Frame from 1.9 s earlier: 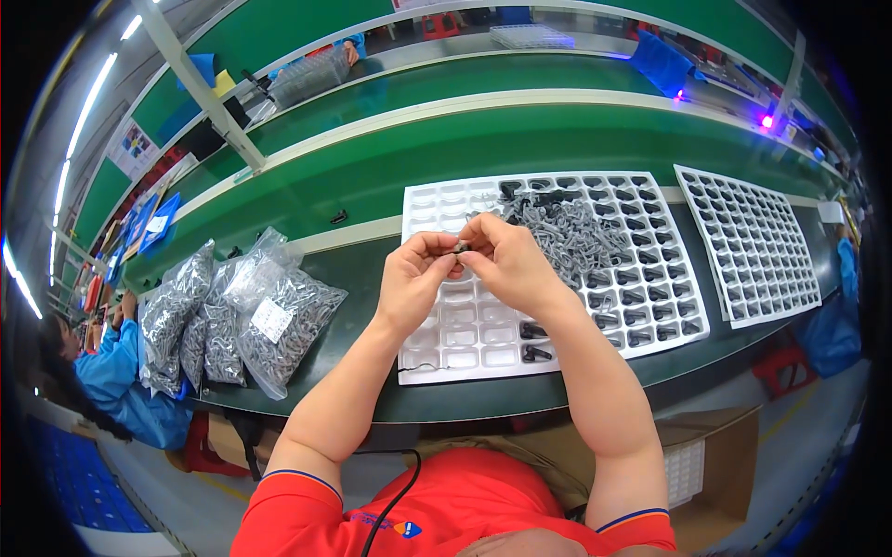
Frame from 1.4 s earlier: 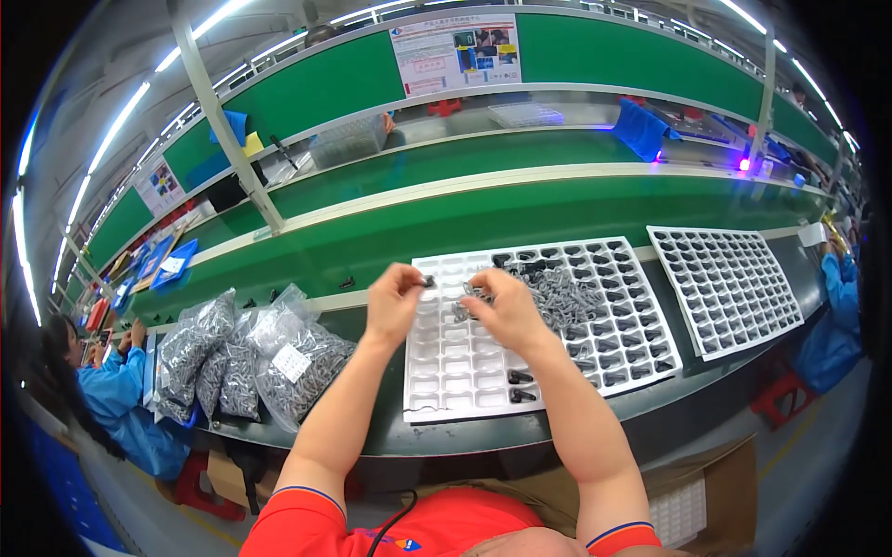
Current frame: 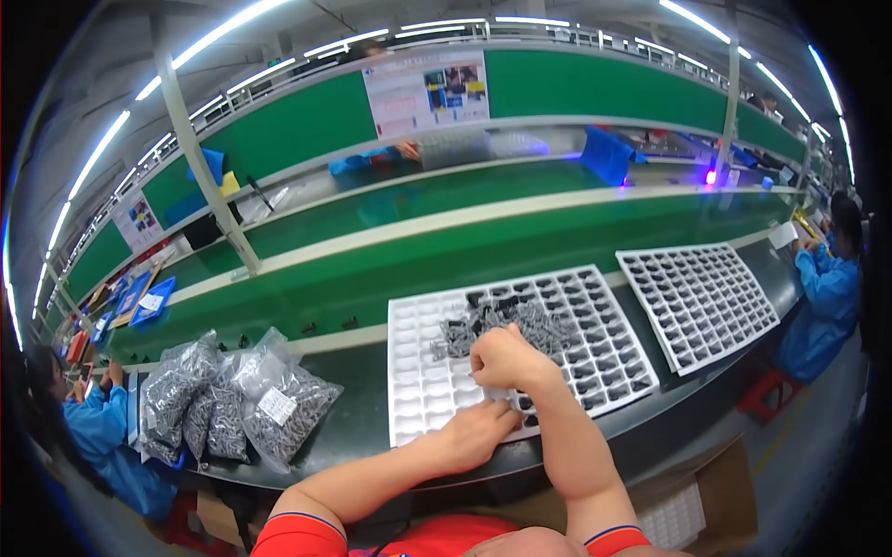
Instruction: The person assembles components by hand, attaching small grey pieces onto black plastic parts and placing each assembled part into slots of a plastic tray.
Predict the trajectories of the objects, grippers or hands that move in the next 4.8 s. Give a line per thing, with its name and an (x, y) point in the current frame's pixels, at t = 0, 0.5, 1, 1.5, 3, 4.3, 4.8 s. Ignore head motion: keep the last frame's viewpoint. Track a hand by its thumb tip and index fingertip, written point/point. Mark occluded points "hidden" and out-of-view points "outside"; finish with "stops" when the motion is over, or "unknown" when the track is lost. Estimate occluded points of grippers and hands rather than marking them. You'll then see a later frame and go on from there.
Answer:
black plastic part: (506, 415) (506, 409) (448, 350) (441, 350) (437, 342) (438, 344) (357, 320)
left hand: (501, 433)/(514, 423) (506, 418)/(507, 408) (452, 352)/(447, 346) (454, 354)/(456, 349) (445, 348)/(447, 336) (441, 351)/(448, 341) (350, 322)/(348, 314)
right hand: (487, 371)/(486, 371) (482, 333)/(479, 333) (479, 332)/(475, 328) (450, 345)/(450, 340) (452, 340)/(453, 338) (448, 351)/(454, 342) (475, 321)/(478, 314)

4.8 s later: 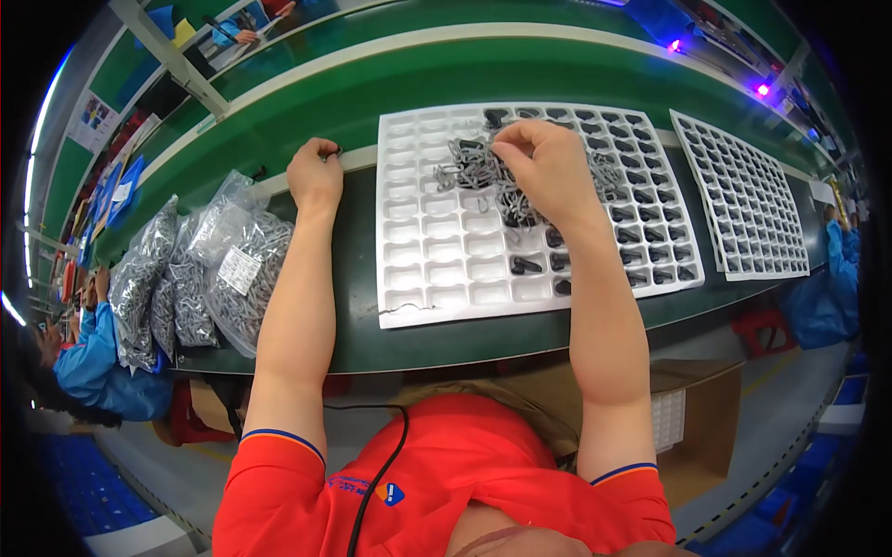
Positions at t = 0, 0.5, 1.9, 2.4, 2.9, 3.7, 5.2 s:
black plastic part: (337, 150) (354, 161) stops
black plastic part: (525, 265) (525, 265) (440, 172) (447, 170) (457, 172) (454, 175) (326, 141)
left hand: (331, 156)/(329, 145) (456, 209)/(465, 203) (453, 183)/(449, 177) (446, 176)/(450, 160) (446, 180)/(452, 168) (444, 183)/(452, 175) (326, 138)/(319, 129)
right hand: (498, 149)/(502, 141) (490, 210)/(488, 208) (459, 169)/(453, 164) (462, 169)/(468, 166) (462, 183)/(467, 175) (459, 190)/(469, 180) (516, 217)/(514, 215)

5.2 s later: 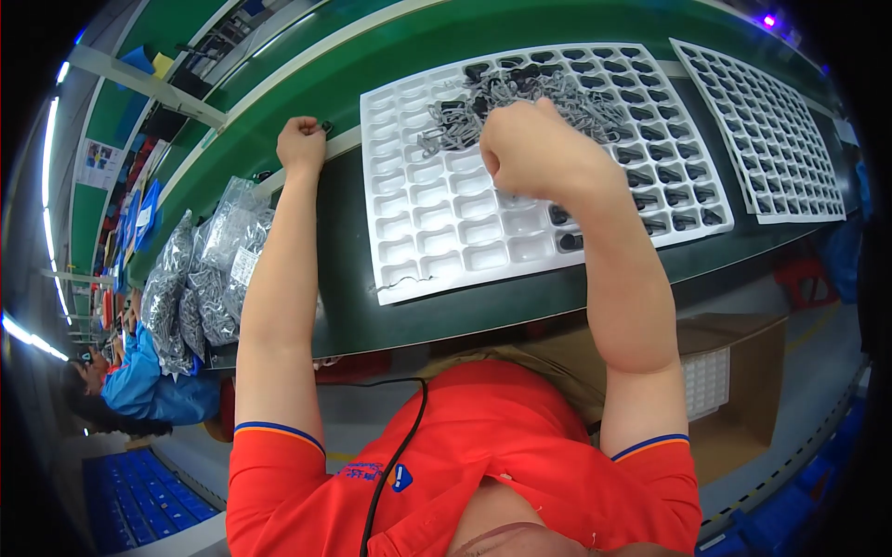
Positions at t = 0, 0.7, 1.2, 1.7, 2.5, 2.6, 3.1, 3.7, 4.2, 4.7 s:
white plastic slotted tray: (541, 164) (541, 164) (541, 164) (541, 164) (541, 164) (541, 164) (541, 164) (541, 150) (527, 171) (551, 181)
black plastic part: (325, 127) (299, 148) stops
black plastic part: (569, 242) hidden hidden (409, 147) (405, 135) (408, 134) (351, 112) (261, 169) stops
left hand: (317, 125)/(309, 118) (572, 245)/(581, 240) (560, 238)/(563, 229) (401, 151)/(399, 138) (415, 152)/(416, 133) (410, 151)/(413, 134) (342, 121)/(344, 103) (392, 103)/(395, 84) (341, 148)/(346, 141) (403, 307)/(389, 295)
right hand: (508, 169)/(505, 167) (484, 97)/(493, 89) (492, 50)/(483, 42) (429, 119)/(426, 112) (426, 142)/(434, 138) (422, 139)/(429, 134) (423, 129)/(437, 117) (437, 118)/(448, 114) (665, 209)/(680, 199) (667, 130)/(659, 105)

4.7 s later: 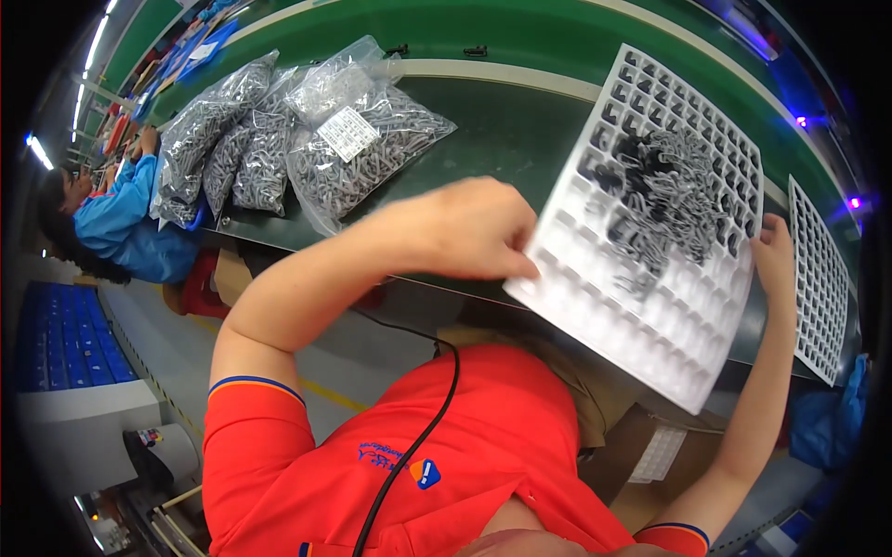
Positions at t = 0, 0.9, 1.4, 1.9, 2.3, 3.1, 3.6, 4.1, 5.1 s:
white plastic slotted tray: (662, 223) (659, 199) (635, 176) (658, 188) stops
black plastic part: hidden hidden hidden hidden (555, 106) hidden hidden (616, 120) (641, 123)
left hand: (520, 264)/(503, 244) (621, 287)/(622, 276) (638, 295)/(638, 287) (600, 155)/(613, 148) (545, 103)/(555, 99) (574, 114)/(587, 112) (591, 143)/(599, 137) (582, 128)/(586, 119) (577, 125)/(588, 113)
right hand: (754, 241)/(757, 219) (706, 120)/(692, 98) (677, 88)/(661, 66) (599, 116)/(594, 112) (610, 116)/(605, 108) (637, 161)/(637, 158) (611, 132)/(607, 122) (612, 119)/(608, 113) (599, 124)/(607, 117)

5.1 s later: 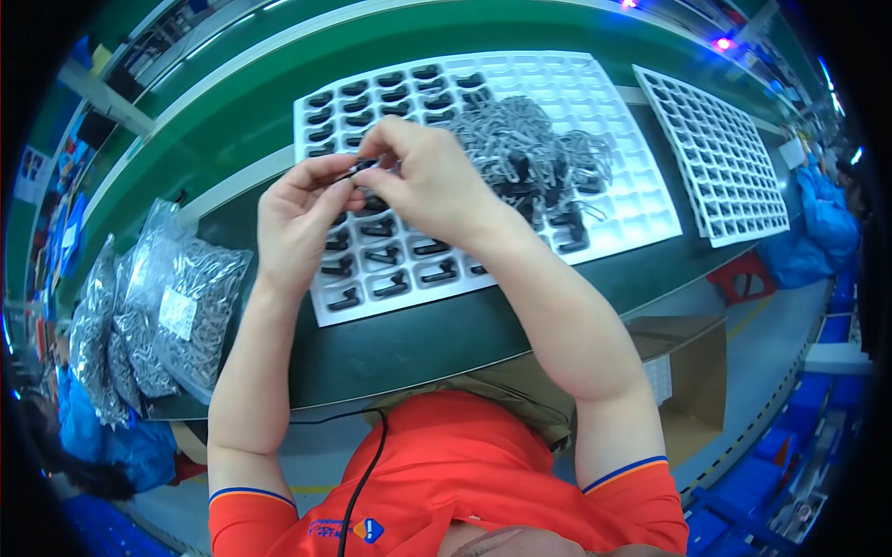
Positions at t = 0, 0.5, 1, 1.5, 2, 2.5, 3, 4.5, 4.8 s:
black plastic part: (360, 167) (315, 134) (269, 138) stops
black plastic part: hidden hidden (333, 188) (322, 186) (334, 179) (351, 171) (362, 170) (272, 132) (254, 145)
left hand: (347, 184)/(355, 161) (301, 145)/(300, 125) (309, 158)/(307, 144) (311, 190)/(326, 175) (342, 183)/(350, 171) (331, 175)/(333, 157) (337, 176)/(343, 159) (265, 131)/(260, 120) (312, 172)/(314, 158)
right hand: (366, 168)/(372, 155) (384, 136)/(393, 119) (419, 155)/(409, 153) (407, 137)/(389, 128) (357, 163)/(356, 159) (361, 163)/(364, 161) (362, 166)/(367, 165) (413, 148)/(408, 138) (430, 159)/(415, 159)

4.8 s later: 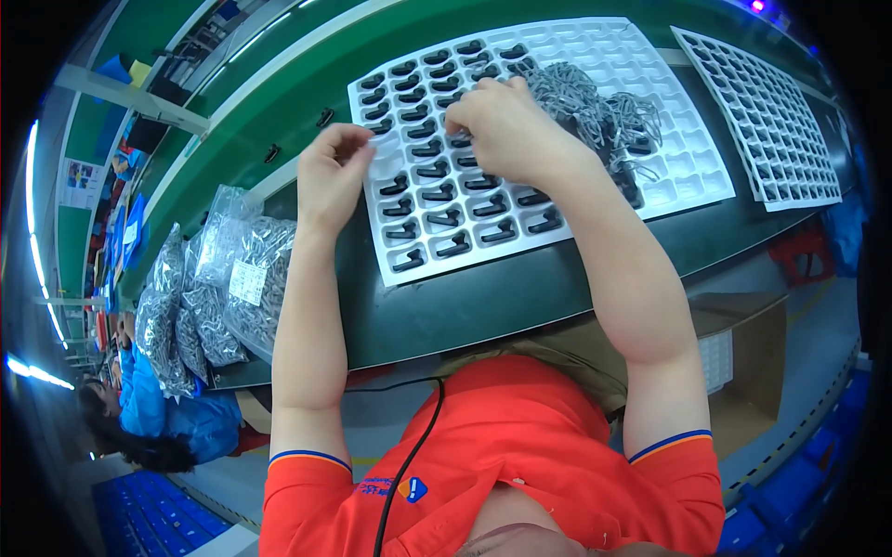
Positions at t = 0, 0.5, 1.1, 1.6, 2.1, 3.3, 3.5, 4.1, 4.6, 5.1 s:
black plastic part: (394, 184) (391, 178) (416, 156) (407, 151) (403, 151) (380, 141) (323, 116) (328, 135) stops
left hand: (369, 152)/(369, 138) (385, 182)/(392, 165) (408, 165)/(414, 161) (389, 155)/(401, 154) (394, 156)/(396, 142) (374, 154)/(371, 134) (319, 124)/(314, 107) (563, 338)/(507, 401) (582, 431)/(499, 475) (378, 186)/(369, 181)
right hand: (478, 130)/(465, 131) (448, 105)/(443, 91) (428, 149)/(416, 123) (409, 149)/(395, 137) (420, 141)/(419, 136) (415, 132)/(419, 119) (443, 94)/(451, 90) (462, 128)/(454, 131) (462, 137)/(459, 138) (458, 103)/(447, 96)

